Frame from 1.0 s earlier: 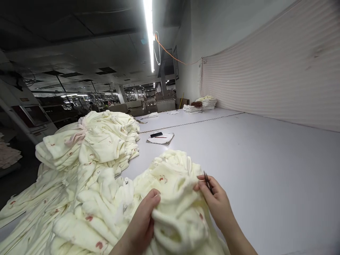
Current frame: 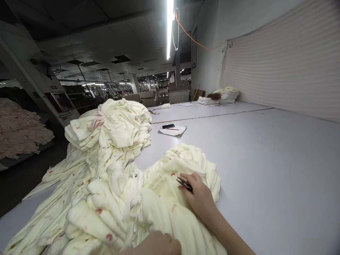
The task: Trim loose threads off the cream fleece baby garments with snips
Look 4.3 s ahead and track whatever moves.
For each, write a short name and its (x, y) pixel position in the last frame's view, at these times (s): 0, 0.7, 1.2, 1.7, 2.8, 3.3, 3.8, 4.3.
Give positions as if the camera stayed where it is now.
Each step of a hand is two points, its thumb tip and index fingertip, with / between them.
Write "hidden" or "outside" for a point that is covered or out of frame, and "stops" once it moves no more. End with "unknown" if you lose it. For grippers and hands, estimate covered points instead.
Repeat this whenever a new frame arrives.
black thread snips: (185, 184) (272, 179) (188, 175) (278, 196) (209, 184) (220, 185) (223, 190) (189, 166)
cream fleece baby garments: (175, 205) (181, 198) (179, 194) (183, 194) (184, 195) (181, 194) (182, 195) (169, 202)
left hand: (176, 254)/outside (176, 182)/(179, 176) (170, 156)/(173, 154) (188, 185)/(186, 180) (193, 178)/(192, 187) (195, 196)/(202, 198) (186, 209)/(188, 216) (126, 220)/(122, 229)
right hand: (184, 185)/(181, 179) (252, 171)/(251, 172) (185, 176)/(185, 179) (263, 190)/(264, 189) (206, 185)/(203, 178) (210, 182)/(217, 189) (214, 186)/(214, 190) (186, 166)/(186, 160)

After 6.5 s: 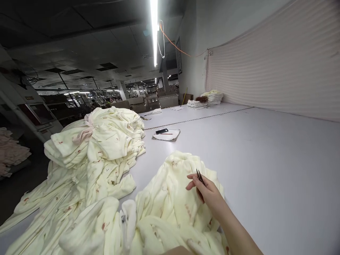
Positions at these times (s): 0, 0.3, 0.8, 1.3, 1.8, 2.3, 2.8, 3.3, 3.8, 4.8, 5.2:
black thread snips: (200, 178) (188, 161) (211, 170) (221, 184) (216, 185) (216, 191) (214, 194) (221, 189) (222, 198) (205, 191) (200, 196)
cream fleece baby garments: (178, 203) (178, 203) (182, 195) (192, 207) (192, 209) (189, 208) (190, 209) (189, 208) (191, 211) (196, 217) (193, 218)
right hand: (195, 176)/(188, 178) (187, 159)/(183, 159) (202, 171)/(202, 170) (212, 185)/(211, 185) (211, 185)/(206, 181) (215, 190)/(210, 185) (212, 192)/(207, 189) (215, 185)/(217, 173) (208, 198)/(205, 198) (201, 194)/(196, 187) (200, 197)/(191, 189)

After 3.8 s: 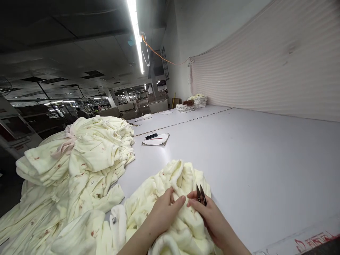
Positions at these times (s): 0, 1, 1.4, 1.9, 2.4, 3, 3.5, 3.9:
black thread snips: (201, 196) (185, 192) (179, 198) (185, 188) (189, 199) (187, 198) (186, 188) (190, 197)
left hand: (183, 195)/(178, 194) (173, 207)/(178, 193) (169, 200)/(172, 204) (174, 211)/(182, 203) (176, 207)/(182, 202) (175, 203)/(181, 194) (172, 201)/(174, 204) (167, 202)/(171, 198)
right hand: (188, 199)/(187, 198) (180, 195)/(177, 189) (179, 198)/(172, 192) (187, 188)/(180, 187) (179, 194)/(181, 201) (184, 198)/(178, 197) (186, 191)/(180, 189) (185, 198)/(180, 196)

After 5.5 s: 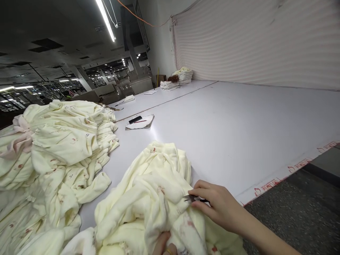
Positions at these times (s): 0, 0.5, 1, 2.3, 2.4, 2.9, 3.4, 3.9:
black thread snips: (197, 199) (191, 172) (188, 168) (169, 150) (167, 152) (166, 166) (171, 168) (165, 176)
cream fleece baby garments: (159, 205) (158, 209) (153, 197) (153, 191) (153, 191) (148, 194) (152, 194) (150, 197)
right hand: (195, 201)/(189, 199) (183, 173)/(183, 171) (182, 165)/(183, 162) (161, 154)/(161, 155) (161, 155)/(163, 154) (162, 167)/(158, 165) (164, 170)/(163, 172) (162, 178)/(156, 173)

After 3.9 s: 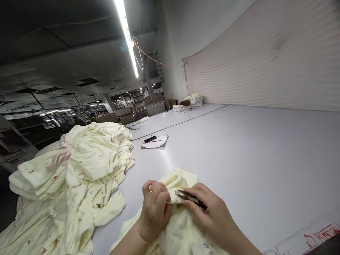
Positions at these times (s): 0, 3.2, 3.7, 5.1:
black thread snips: (192, 199) (189, 181) (202, 188) (195, 191)
cream fleece baby garments: (178, 221) (186, 227) (187, 222) (179, 224)
right hand: (189, 200)/(182, 194) (188, 184)/(187, 179) (196, 187)/(197, 180) (193, 190)/(188, 178)

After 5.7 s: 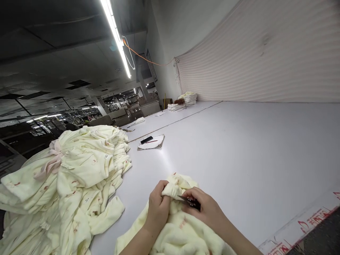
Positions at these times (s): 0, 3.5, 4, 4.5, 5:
black thread snips: (191, 203) hidden (188, 185) (188, 183) (188, 189)
cream fleece baby garments: (178, 225) (176, 229) (173, 226) (171, 222) (170, 222)
left hand: (167, 195)/(171, 191) (178, 190)/(183, 189) (171, 192)/(177, 185) (169, 195)/(171, 188) (168, 197)/(171, 190)

